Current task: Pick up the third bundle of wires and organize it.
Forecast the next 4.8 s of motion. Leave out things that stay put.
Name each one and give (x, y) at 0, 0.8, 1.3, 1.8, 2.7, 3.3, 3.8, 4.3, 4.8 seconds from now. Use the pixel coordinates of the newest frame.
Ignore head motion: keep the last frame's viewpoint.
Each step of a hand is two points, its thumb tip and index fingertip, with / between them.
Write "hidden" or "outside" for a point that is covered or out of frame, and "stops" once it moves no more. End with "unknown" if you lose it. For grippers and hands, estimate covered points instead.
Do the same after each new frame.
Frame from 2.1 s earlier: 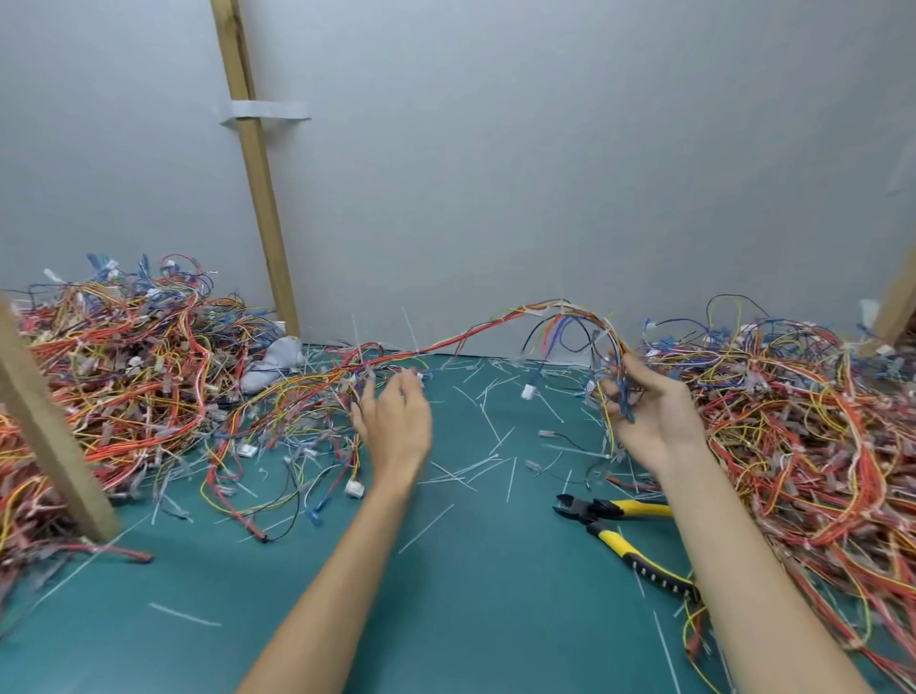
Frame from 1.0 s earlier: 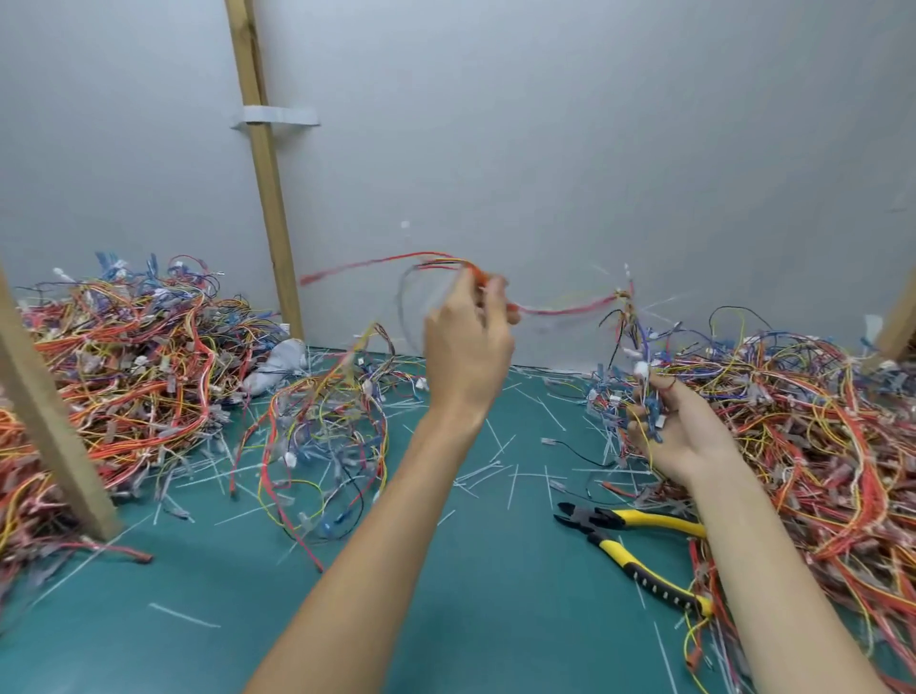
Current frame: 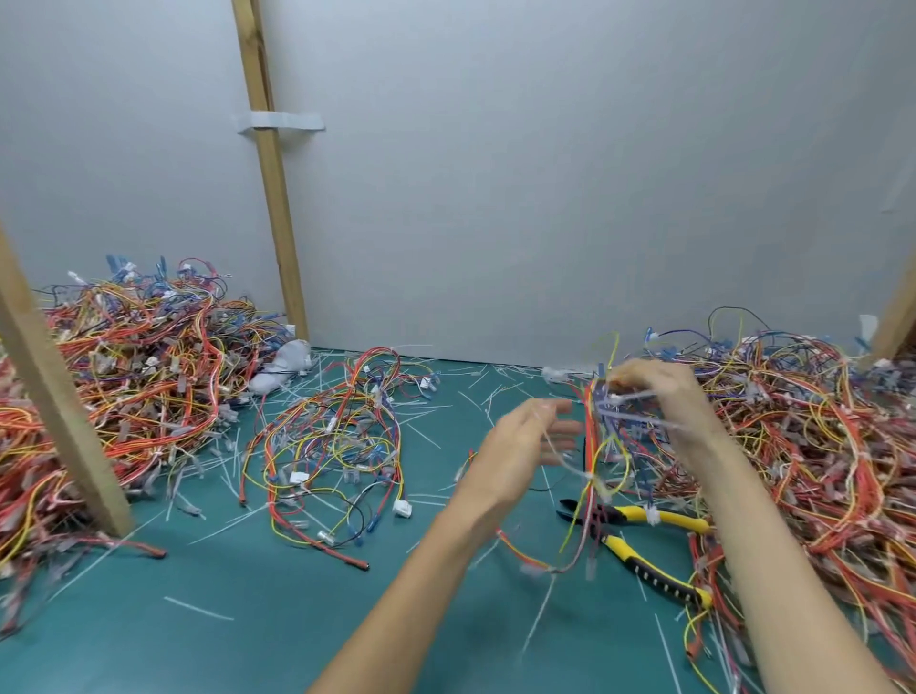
multicolored wire bundle: (591, 458) (544, 508) (553, 526) (558, 526) (552, 521) (560, 519) stops
left hand: (551, 403)/(579, 415) (525, 482)/(529, 449) (553, 498)/(537, 453) (525, 448)/(541, 450) (478, 431)/(517, 427) (458, 427)/(500, 424) (457, 427)/(501, 422) (460, 420)/(503, 426) (452, 416)/(503, 424)
right hand: (617, 374)/(606, 395) (626, 387)/(619, 359) (537, 534)/(543, 477) (548, 537)/(544, 470) (542, 536)/(549, 512) (550, 531)/(559, 499) (557, 529)/(547, 515) (564, 527)/(546, 513) (603, 499)/(589, 498)

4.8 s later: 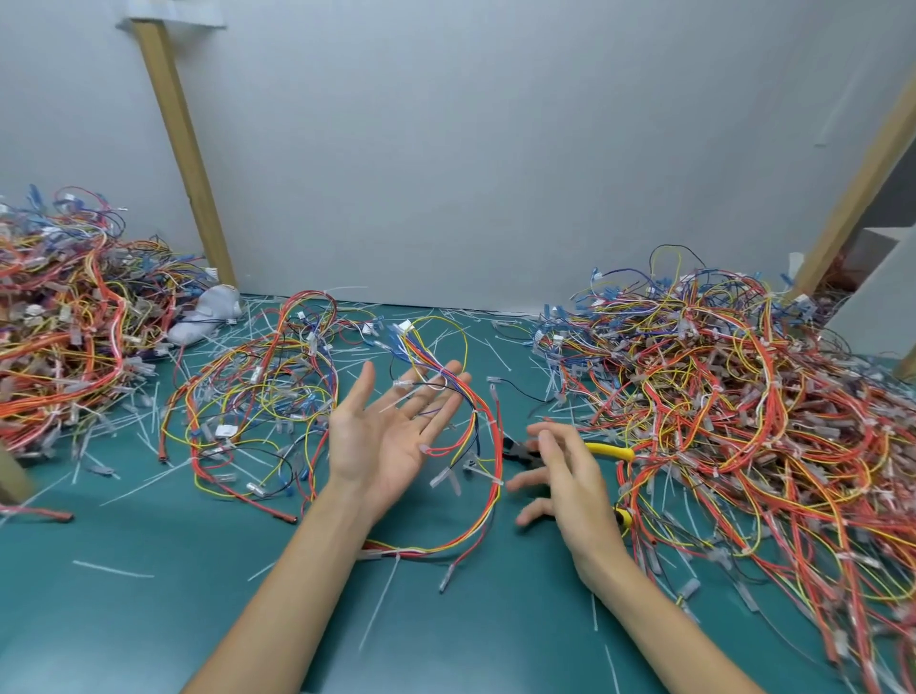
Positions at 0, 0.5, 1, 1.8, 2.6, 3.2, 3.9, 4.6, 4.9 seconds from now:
multicolored wire bundle: (498, 458) (496, 449) (502, 444) (531, 423) (542, 385) (559, 383) (545, 383) (541, 397) (540, 391)
left hand: (381, 359)/(437, 366) (368, 357)/(428, 367) (352, 349)/(396, 357) (365, 355)/(404, 359) (370, 363)/(398, 355) (406, 390)/(401, 353) (429, 380)/(406, 363) (385, 349)/(394, 346) (371, 342)/(390, 349)
right hand: (536, 435)/(522, 435) (477, 485)/(475, 448) (496, 462)/(482, 443) (528, 437)/(503, 414) (535, 378)/(504, 366) (545, 366)/(513, 345) (532, 372)/(503, 350) (525, 361)/(498, 347) (526, 345)/(497, 330)

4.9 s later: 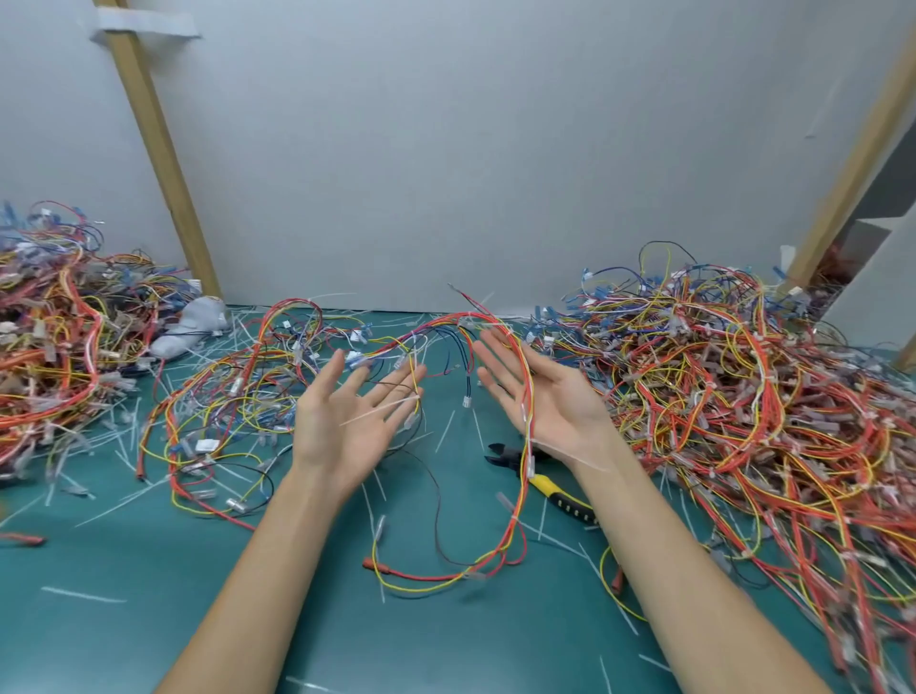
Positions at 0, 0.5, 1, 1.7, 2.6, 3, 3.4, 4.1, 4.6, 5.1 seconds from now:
multicolored wire bundle: (528, 393) (530, 405) (534, 423) (549, 404) (451, 485) (442, 490) (445, 479) (471, 444) (455, 461) (464, 468)
left hand: (351, 349)/(374, 356) (449, 408)/(473, 418) (482, 404)/(548, 476) (460, 403)/(526, 486) (423, 394)/(447, 402) (438, 405)/(444, 397) (439, 401)/(423, 399) (463, 439)/(471, 446) (445, 457)/(447, 458) (467, 466)/(455, 476)
right hand: (512, 347)/(482, 333) (518, 345)/(505, 320) (510, 362)/(517, 325) (534, 357)/(536, 316) (469, 547)/(432, 490) (452, 550)/(421, 502) (468, 513)/(452, 482) (492, 461)/(493, 444) (482, 468)/(487, 434) (485, 472)/(490, 462)

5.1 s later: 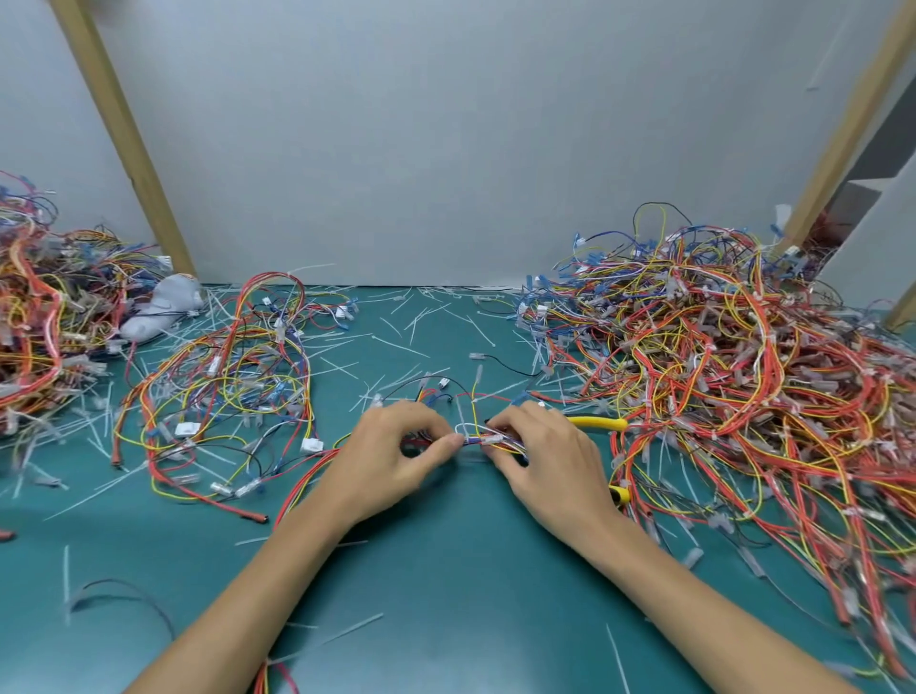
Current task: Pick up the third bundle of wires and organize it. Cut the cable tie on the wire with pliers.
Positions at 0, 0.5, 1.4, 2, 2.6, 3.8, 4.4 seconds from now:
multicolored wire bundle: (461, 441) (459, 433) (450, 439) (456, 448) (442, 436) (421, 413) (421, 425)
yellow and black pliers: (590, 432) (590, 432) (590, 432) (590, 432) (590, 432) (589, 337) (507, 389)
left hand: (464, 438)/(452, 449) (457, 430)/(458, 442) (459, 441)/(440, 434) (467, 455)/(448, 444) (446, 440)/(426, 437) (417, 415)/(410, 416) (429, 429)/(415, 417)
right hand: (483, 444)/(487, 434) (488, 437)/(490, 423) (469, 448)/(471, 430) (495, 427)/(497, 441) (533, 314)/(538, 345) (584, 333)/(596, 373) (511, 361)/(482, 410)

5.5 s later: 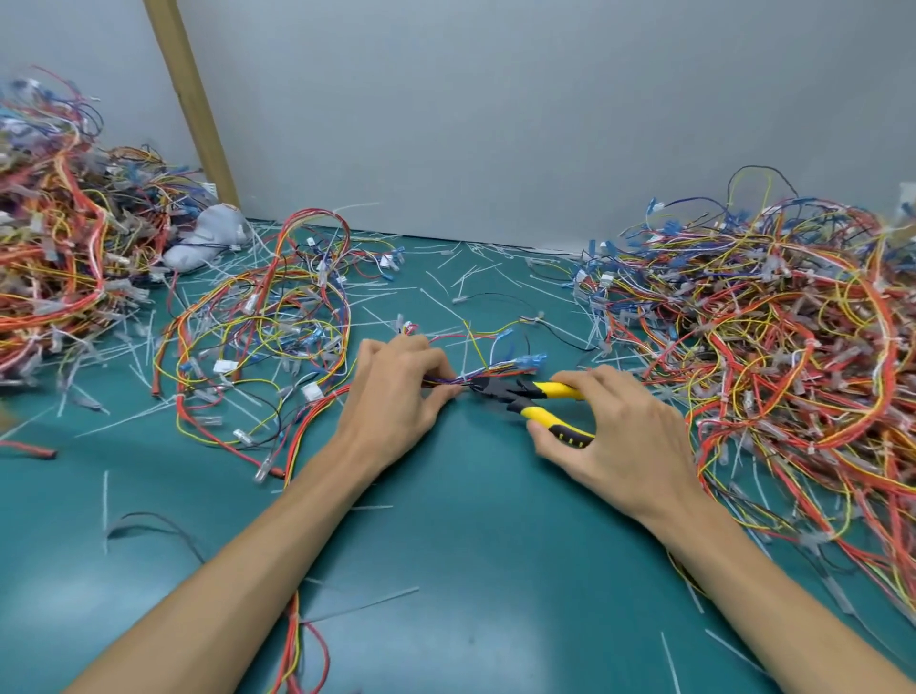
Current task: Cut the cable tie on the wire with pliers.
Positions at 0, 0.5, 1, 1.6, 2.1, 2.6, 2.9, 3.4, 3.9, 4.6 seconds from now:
multicolored wire bundle: (437, 381) (446, 384) (448, 356) (460, 378) (457, 386) stops
yellow and black pliers: (538, 402) (539, 398) (552, 392) (566, 401) (555, 406) (555, 408) (554, 408) (557, 417) (550, 405) (554, 411)
left hand: (460, 385)/(450, 385) (459, 393)/(450, 389) (474, 363)/(452, 325) (483, 379)/(485, 381) (477, 389)/(477, 388) (476, 390)/(483, 390) (476, 390)/(480, 392) stops
right hand: (535, 421)/(555, 388) (537, 418)/(549, 374) (543, 396)/(555, 422) (559, 416)/(567, 403) (540, 431)/(553, 384) (542, 431)/(553, 392) (541, 430)/(555, 395) (542, 431)/(561, 417) (538, 418)/(547, 385) (538, 420)/(554, 405)

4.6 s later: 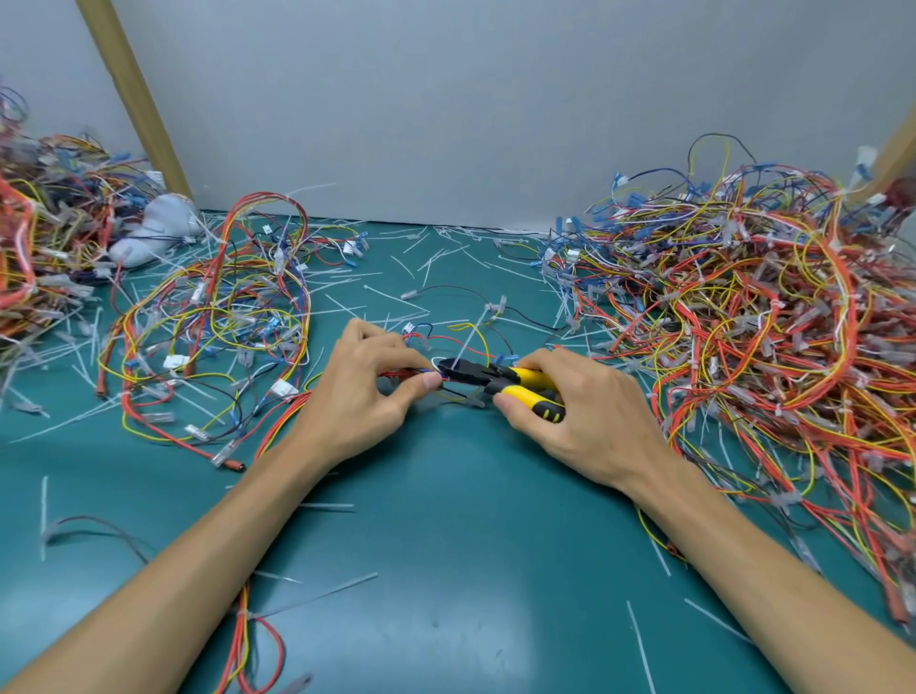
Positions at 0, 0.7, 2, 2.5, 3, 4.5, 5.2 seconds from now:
yellow and black pliers: (515, 386) (517, 389) (514, 384) (514, 384) (514, 383) (528, 367) (533, 362)
left hand: (439, 375)/(439, 375) (438, 375)/(439, 374) (437, 371)/(442, 370) (440, 371)/(447, 369) (438, 370)/(446, 370) (408, 360)/(399, 351) (426, 362)/(417, 360)
right hand: (501, 397)/(518, 381) (501, 398)/(525, 390) (501, 393)/(506, 373) (499, 391)/(514, 390) (493, 390)/(512, 385) (510, 369)/(524, 365) (513, 365)/(527, 365)

